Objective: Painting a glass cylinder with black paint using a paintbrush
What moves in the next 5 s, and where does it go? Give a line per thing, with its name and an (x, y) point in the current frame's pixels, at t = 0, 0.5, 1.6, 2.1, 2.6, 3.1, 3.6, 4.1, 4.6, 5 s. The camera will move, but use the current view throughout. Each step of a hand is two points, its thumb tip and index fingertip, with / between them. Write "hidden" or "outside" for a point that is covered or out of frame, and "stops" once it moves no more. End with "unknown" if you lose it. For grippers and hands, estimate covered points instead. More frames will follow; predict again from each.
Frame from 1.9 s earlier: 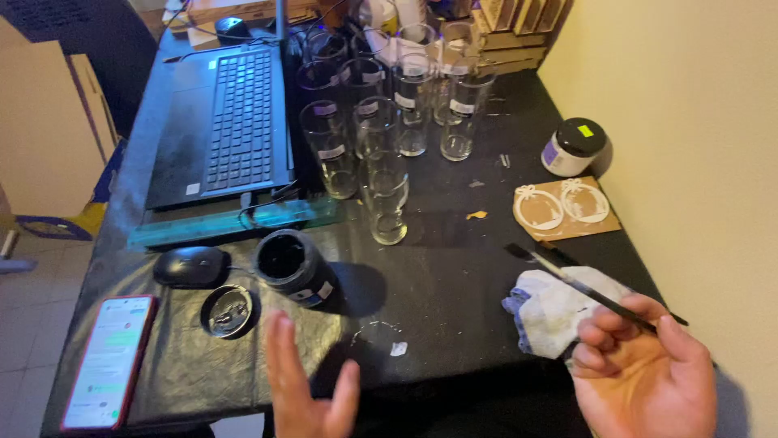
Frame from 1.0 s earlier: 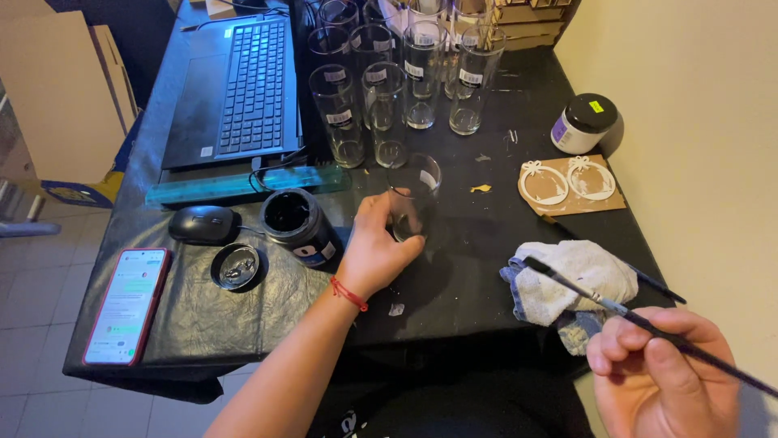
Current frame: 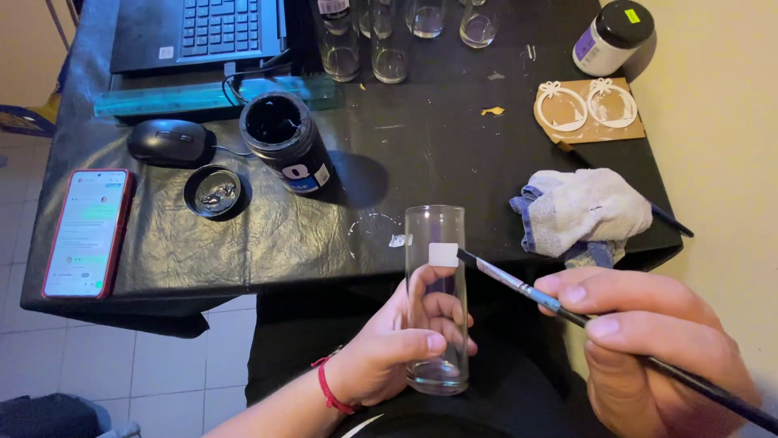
black-handled flat paintbrush with silver ferrule: (596, 326) (552, 334) (516, 341) (507, 353) (544, 353) (567, 336) (543, 371) (543, 387) (594, 340) (574, 359)
tall clear cylindrical glass: (436, 301) (433, 300) (422, 301) (417, 298) (415, 307) (419, 320) (417, 320) (415, 324) (414, 327) (418, 321)
left hand: (442, 344)/(454, 278) (449, 344)/(445, 272) (414, 343)/(454, 283) (409, 337)/(442, 281) (395, 345)/(447, 290) (395, 361)/(454, 303) (394, 360)/(449, 304) (386, 362)/(461, 328) (385, 366)/(456, 340) (401, 362)/(456, 326)
right hand: (608, 342)/(606, 330) (531, 350)/(537, 326) (507, 362)/(507, 342) (499, 401)/(487, 370) (567, 409)/(559, 374) (585, 390)/(575, 355) (540, 423)/(535, 392) outside/(556, 410) (611, 381)/(612, 362) (587, 421)/(582, 384)

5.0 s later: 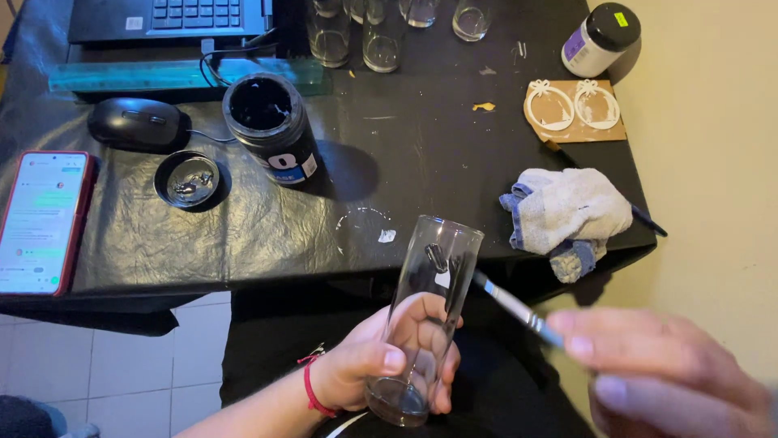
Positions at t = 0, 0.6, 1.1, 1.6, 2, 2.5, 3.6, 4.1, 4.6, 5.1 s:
black-handled flat paintbrush with silver ferrule: (583, 358) (553, 382) (586, 333) (551, 385) (546, 391) (594, 338) (547, 361) (564, 353) (536, 355) (527, 369)
tall clear cylindrical glass: (422, 320) (427, 319) (430, 321) (421, 323) (420, 324) (429, 327) (436, 320) (432, 312) (430, 306) (433, 301)
left hand: (402, 362)/(454, 323) (416, 365)/(450, 312) (419, 373)/(455, 310) (402, 367)/(452, 317) (398, 368)/(439, 309) (410, 378)/(461, 323) (449, 370)/(446, 309) (452, 366)/(439, 300) (454, 358)/(434, 294) (455, 361)/(435, 292)
right hand: (596, 420)/(593, 383) (577, 424)/(558, 397) (605, 386)/(594, 353) outside/(558, 411) outside/(567, 433) (601, 383)/(609, 358) (567, 422)/(537, 380) (592, 426)/(567, 376) (543, 392)/(524, 354) (556, 436)/(533, 387)

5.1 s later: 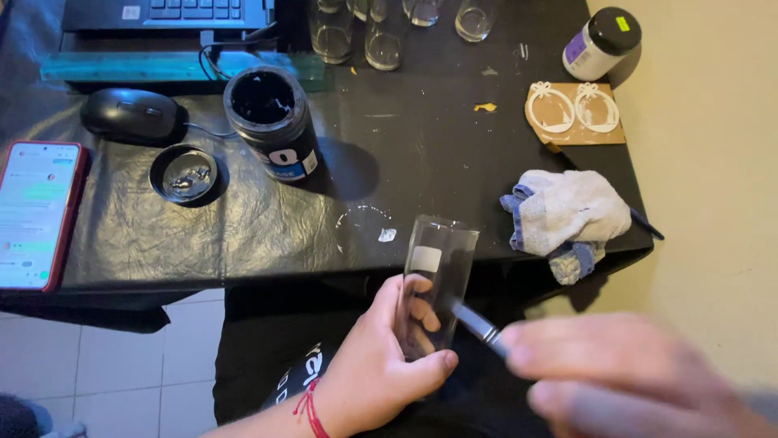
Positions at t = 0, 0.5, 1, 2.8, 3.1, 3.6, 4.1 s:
black-handled flat paintbrush with silver ferrule: (529, 369) (527, 346) (483, 375) hidden (626, 341) (638, 334) (579, 370)
tall clear cylindrical glass: (432, 301) (435, 299) (435, 293) (424, 312) (420, 322) (405, 329) (398, 324)
left hand: (454, 360)/(433, 291) (456, 360)/(426, 282) (455, 355)/(422, 274) (439, 372)/(435, 313) (417, 388)/(452, 345) (381, 387)/(452, 319) (369, 375)/(449, 319)
right hand: (557, 436)/(535, 386) (555, 405)/(526, 354) (504, 425)/(487, 400) unknown

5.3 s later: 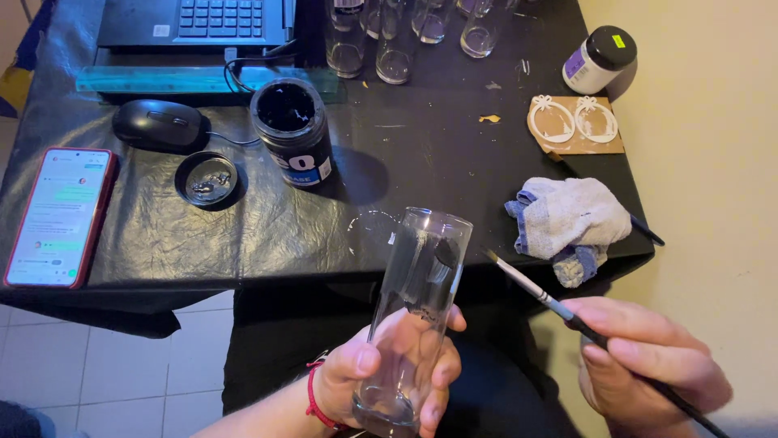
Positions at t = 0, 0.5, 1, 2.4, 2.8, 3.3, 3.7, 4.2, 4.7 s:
black-handled flat paintbrush with silver ferrule: (596, 337) (599, 346) (595, 347) (545, 368) (548, 372) (543, 375) (533, 370) (534, 347) (510, 376)
tall clear cylindrical glass: (412, 320) (420, 321) (425, 324) (424, 308) (429, 309) (428, 300) (431, 295) (430, 288) (427, 287)
left hand: (378, 365)/(461, 325) (398, 372)/(463, 315) (407, 379)/(466, 319) (434, 360)/(455, 346) (453, 357)/(440, 317) (458, 348)/(436, 301) (461, 348)/(437, 287) (460, 350)/(432, 275) (458, 347)/(423, 263)
right hand: (582, 352)/(610, 350) (610, 400)/(618, 365) (588, 369)/(599, 351) (562, 400)/(557, 377) (571, 407)/(554, 378) (577, 428)/(560, 386) (554, 420)/(544, 381) (551, 412)/(537, 372) (531, 420)/(513, 382)

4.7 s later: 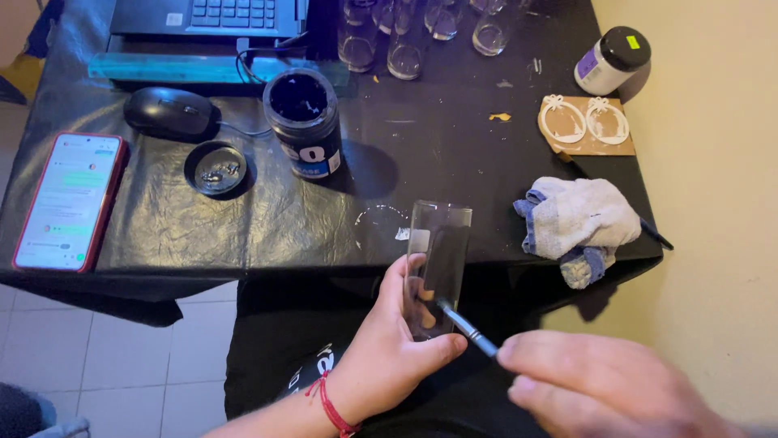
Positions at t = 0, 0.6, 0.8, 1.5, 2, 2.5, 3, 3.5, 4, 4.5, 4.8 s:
black-handled flat paintbrush with silver ferrule: (517, 371) (526, 334) (512, 345) (519, 351) (652, 330) (605, 339) (542, 347) (573, 264) (582, 266) (624, 335) (594, 348)
tall clear cylindrical glass: (434, 282) (432, 277) (435, 278) (434, 276) (432, 301) (421, 306) (414, 302) (414, 310) (417, 313) (417, 314) (427, 313)
left hand: (463, 342)/(430, 258) (458, 339)/(423, 252) (459, 340)/(419, 249) (457, 338)/(422, 251) (413, 362)/(465, 314) (387, 361)/(464, 295) (374, 355)/(459, 301) (365, 353)/(465, 312) (367, 357)/(467, 317) (369, 364)/(466, 318) (391, 367)/(472, 308)
right hand: (537, 416)/(520, 377) (531, 388)/(522, 353) (516, 372)/(505, 342) (527, 401)/(509, 366) (689, 380)/(696, 341) (580, 355)/(583, 340) (542, 372)/(553, 361) (583, 278)/(603, 267) (578, 279)/(600, 270) (616, 346)/(643, 338) (595, 380)/(612, 366)

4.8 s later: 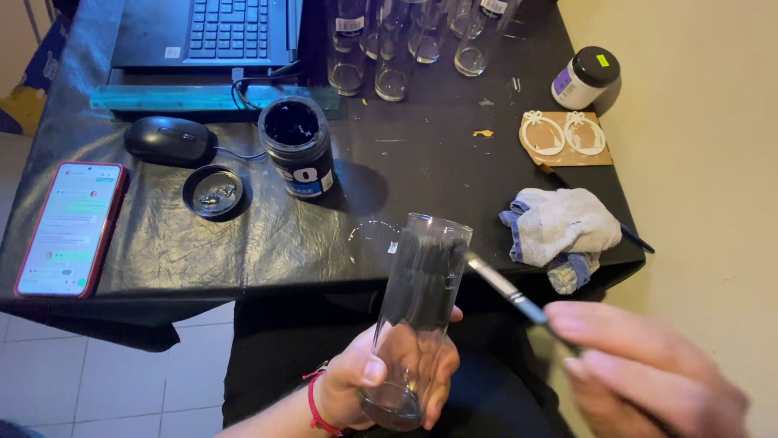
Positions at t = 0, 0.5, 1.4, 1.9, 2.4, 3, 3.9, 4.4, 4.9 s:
black-handled flat paintbrush with silver ferrule: (569, 346) (535, 375) (547, 389) (537, 381) (650, 352) (655, 316) hidden hidden (625, 273)
tall clear cylindrical glass: (416, 320) (411, 320) (420, 312) (425, 313) (432, 255) (490, 82) (570, 37) stops
tall clear cylindrical glass: (481, 27) (481, 27) (481, 27) (481, 27) (481, 27) (481, 27) (481, 27) (488, 9) (483, 151)
left hand: (383, 373)/(460, 316) (379, 374)/(392, 389) (395, 366)/(461, 306) (412, 374)/(457, 321) (445, 327)/(439, 237) (498, 141)/(486, 80) (518, 82)/(516, 55) (519, 38)/(484, 14) (470, 181)/(492, 145)
right hand: (572, 376)/(585, 362) (544, 418)/(567, 394) outside/(566, 400) (567, 435)/(565, 403) (685, 365)/(647, 341) (712, 364)/(694, 324) unknown

